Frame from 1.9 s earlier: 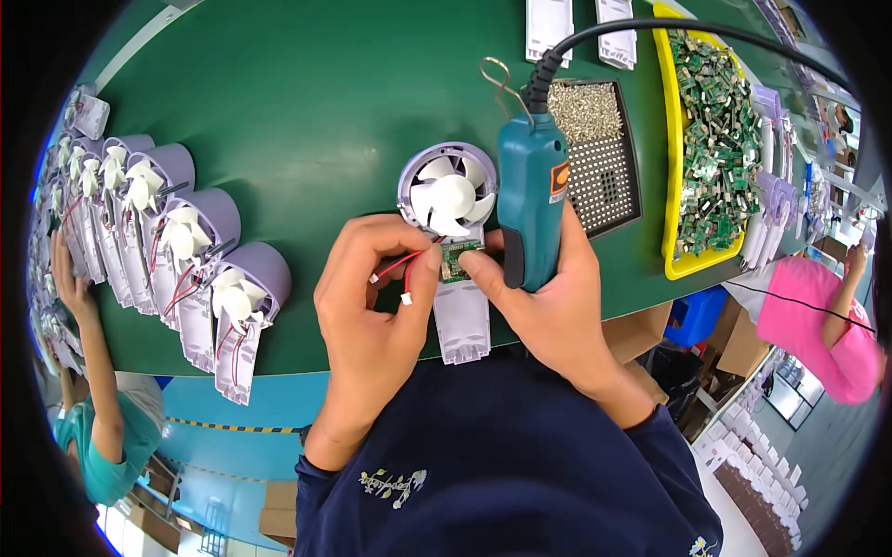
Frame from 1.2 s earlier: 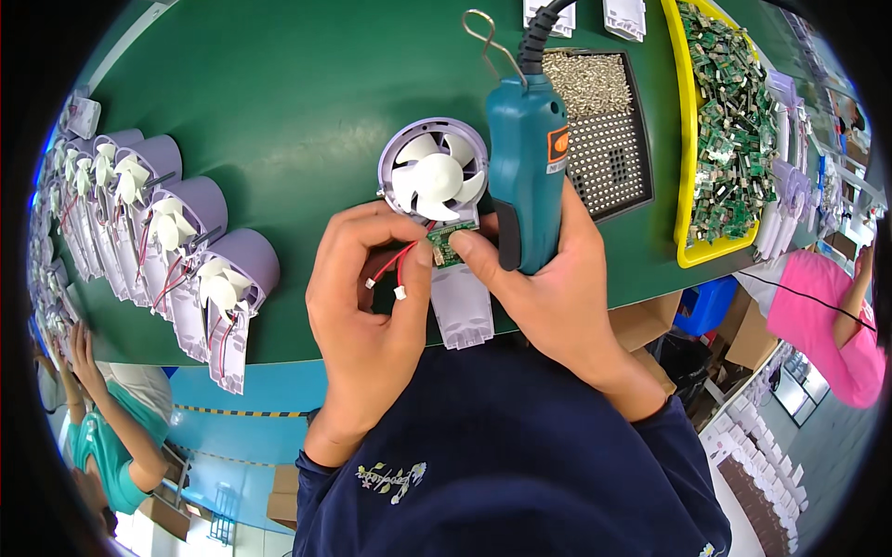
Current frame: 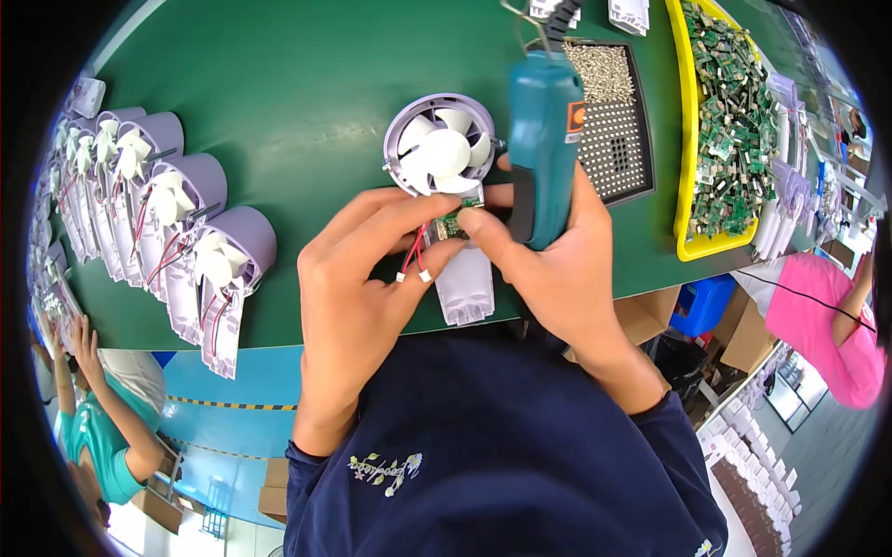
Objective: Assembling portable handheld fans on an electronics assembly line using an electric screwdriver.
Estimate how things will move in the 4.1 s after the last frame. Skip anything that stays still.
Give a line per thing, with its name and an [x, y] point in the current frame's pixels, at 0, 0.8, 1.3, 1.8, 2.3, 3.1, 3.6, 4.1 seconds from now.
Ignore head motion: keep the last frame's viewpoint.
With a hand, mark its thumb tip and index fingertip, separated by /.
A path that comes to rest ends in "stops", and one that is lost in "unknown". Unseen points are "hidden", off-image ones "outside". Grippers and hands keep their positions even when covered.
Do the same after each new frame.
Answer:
teal electric screwdriver: [544, 153] [830, 271] [805, 272] [764, 295] [757, 297] [767, 309] [725, 376] [714, 394]
lilac handheld fan housing: [452, 206] [462, 192] [480, 187] [483, 185] [477, 185] [511, 197] [520, 194] [523, 195]
small green circuit board: [453, 223] [471, 208] [487, 202] [491, 201] [486, 201] [517, 211] [525, 208] [529, 207]
left hand: [449, 246]/[443, 199] [464, 235]/[456, 188] [476, 224]/[471, 181] [485, 224]/[481, 179] [478, 223]/[474, 178] [513, 230]/[507, 191] [521, 230]/[519, 188] [519, 231]/[520, 188]

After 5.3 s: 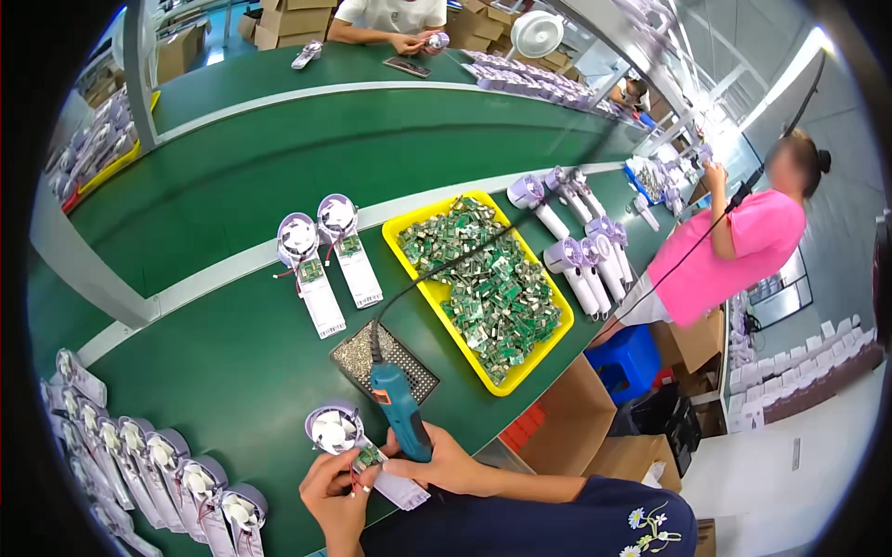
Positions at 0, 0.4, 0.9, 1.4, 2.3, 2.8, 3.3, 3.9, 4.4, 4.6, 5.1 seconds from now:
teal electric screwdriver: [400, 411] [388, 416] [388, 417] [386, 418] [467, 270] [447, 297] [471, 336] [419, 390] [407, 400] [406, 400] [418, 396]
lilac handheld fan housing: [360, 453] [356, 452] [359, 450] [355, 452] [263, 301] [266, 286] [272, 291] stops
small green circuit board: [367, 457] [362, 457] [365, 455] [362, 456] [265, 298] [268, 287] stops
small green circuit board: hidden hidden hidden hidden hidden hidden [424, 410] [372, 459] [375, 470] [377, 469] [382, 465]
left hand: [374, 469]/[355, 452] [369, 467]/[349, 449] [370, 467]/[351, 451] [366, 469]/[346, 447] [271, 316]/[259, 292] [263, 307]/[246, 276] [432, 422]/[407, 390] [376, 474]/[356, 438] [372, 485]/[364, 457] [375, 484]/[367, 459] [380, 481]/[369, 451]
right hand: [386, 464]/[388, 445] [382, 462]/[383, 447] [384, 464]/[382, 449] [382, 464]/[384, 453] [479, 307]/[482, 274] [466, 317]/[461, 290] [428, 394]/[432, 358] [386, 455]/[376, 409] [387, 475]/[363, 419] [389, 474]/[364, 420] [396, 467]/[378, 419]

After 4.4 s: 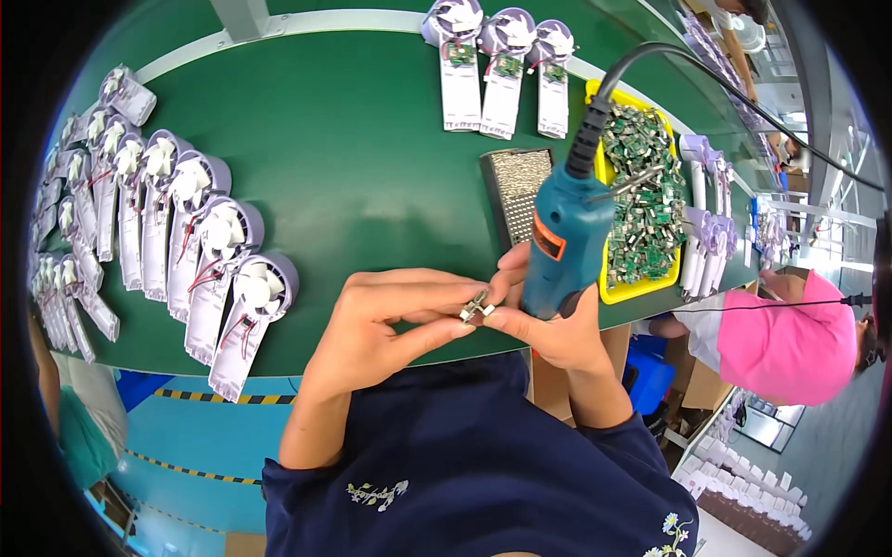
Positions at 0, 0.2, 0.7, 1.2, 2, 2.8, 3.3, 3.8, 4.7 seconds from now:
teal electric screwdriver: [564, 248] [559, 247] [567, 251] [557, 290] [586, 304] [550, 302] [509, 281] [512, 283] [442, 307]
lilac handheld fan housing: [251, 320] [251, 320] [251, 320] [251, 320] [251, 320] [251, 320] [251, 320] [254, 312] [430, 307]
small green circuit board: [475, 306] [475, 306] [480, 305] [481, 317] [503, 338] [495, 351] [466, 331] [470, 330] hidden
left hand: [459, 323]/[476, 286] [457, 324]/[473, 289] [465, 323]/[476, 281] [468, 323]/[474, 303] [487, 349]/[495, 319] [470, 363]/[472, 343] [231, 357]/[215, 343] [266, 329]/[259, 320] [399, 296]/[394, 286]
right hand: [486, 320]/[494, 243] [486, 319]/[494, 243] [493, 315]/[505, 252] [482, 340]/[510, 285] [503, 357]/[509, 301] [489, 378]/[480, 329] [468, 359]/[458, 312] [461, 356]/[459, 311] [449, 351]/[461, 300]

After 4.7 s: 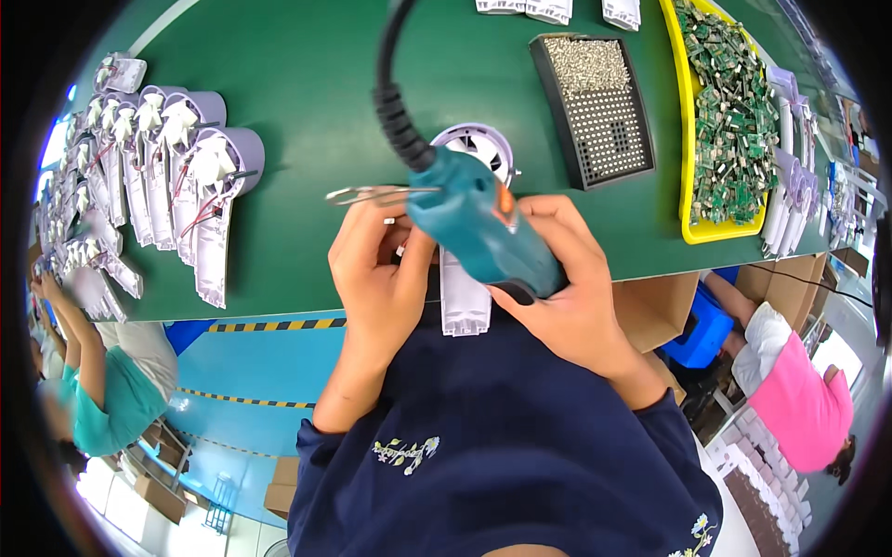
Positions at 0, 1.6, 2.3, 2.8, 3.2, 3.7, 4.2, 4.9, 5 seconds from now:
teal electric screwdriver: [485, 230] [527, 168] [511, 166] [768, 248] [771, 256] [778, 272] [705, 173] [693, 161] [698, 164]
lilac handheld fan housing: [467, 230] [468, 223] [467, 223] [486, 198] [512, 180] [513, 180] [520, 178] stops
small green circuit board: hidden [473, 239] [472, 238] [485, 211] [511, 194] [514, 195] [524, 191] stops
left hand: [431, 216]/[424, 204] [444, 235]/[434, 221] [454, 255]/[453, 217] [475, 231]/[474, 193] [496, 217]/[499, 176] [497, 216]/[504, 177] [511, 210]/[516, 173] stops
right hand: [492, 284]/[508, 222] [479, 237]/[507, 211] [479, 236]/[497, 217] [771, 298]/[698, 207] [791, 355]/[785, 209] [799, 372]/[797, 232] [774, 213]/[730, 135] [764, 191]/[710, 125] [769, 200]/[718, 128]

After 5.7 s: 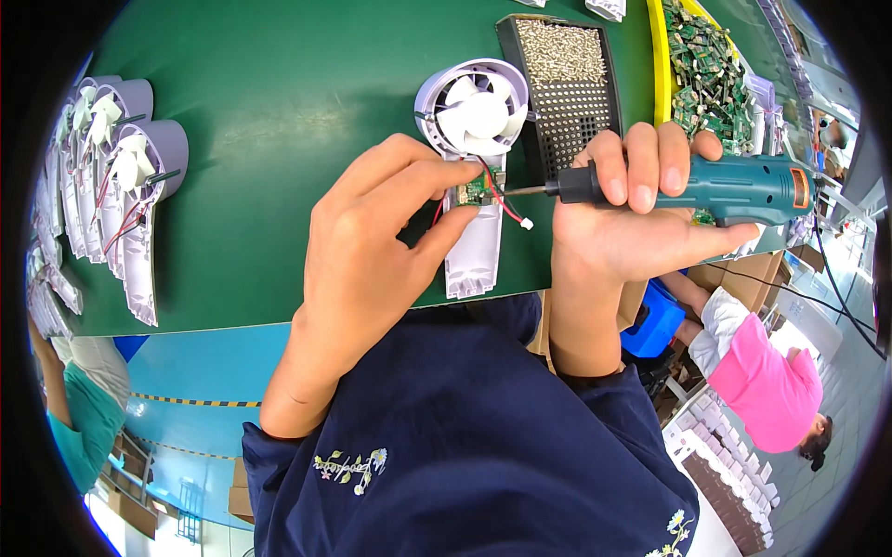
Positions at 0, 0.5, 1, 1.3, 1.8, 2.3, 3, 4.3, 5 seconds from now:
teal electric screwdriver: [690, 188] [700, 206] [725, 315] [705, 332] [689, 367] [678, 402] [592, 192] [581, 180] [583, 170]
lilac handheld fan housing: [474, 174] [473, 173] [477, 172] [477, 175] [480, 174] [491, 186] [486, 185] [471, 192] [472, 181]
left hand: [460, 209]/[468, 167] [461, 209]/[467, 171] [462, 211]/[467, 171] [464, 212]/[469, 172] [466, 208]/[473, 166] [474, 218]/[487, 173] [471, 224]/[492, 191] [441, 235]/[442, 209] [443, 220]/[438, 195]
right hand: [754, 242]/[723, 145] [774, 286]/[740, 165] [747, 433]/[779, 286] [716, 459]/[750, 294] [698, 469]/[706, 322] [673, 480]/[683, 348] [517, 236]/[531, 204] [504, 240]/[502, 227] [507, 223]/[489, 207]

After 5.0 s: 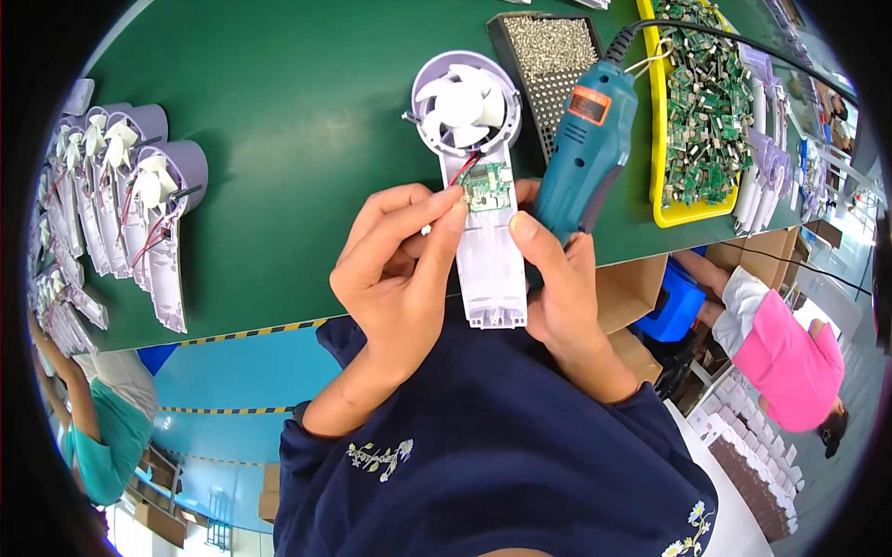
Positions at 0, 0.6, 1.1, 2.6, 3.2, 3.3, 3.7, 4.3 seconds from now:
teal electric screwdriver: [583, 156] [588, 151] [564, 151] [477, 277] [447, 299] [436, 305] [440, 238] [416, 174]
lilac handheld fan housing: [479, 174] [481, 166] [457, 164] [250, 183] [140, 185] [279, 141] [177, 156] [164, 102]
small green circuit board: [485, 188] [485, 161] [462, 175] hidden hidden hidden hidden hidden
left hand: [455, 213]/[449, 190] [451, 191]/[442, 162] [424, 201]/[421, 184] [290, 245]/[321, 217] [331, 340]/[277, 231] [328, 334]/[276, 226] [317, 308]/[290, 226] [303, 252]/[310, 202]
right hand: [515, 211]/[498, 197] [547, 177]/[502, 162] [488, 210]/[475, 185] [364, 376]/[449, 202] [390, 380]/[517, 204] [387, 390]/[503, 201] [393, 369]/[506, 208] [373, 336]/[496, 175]

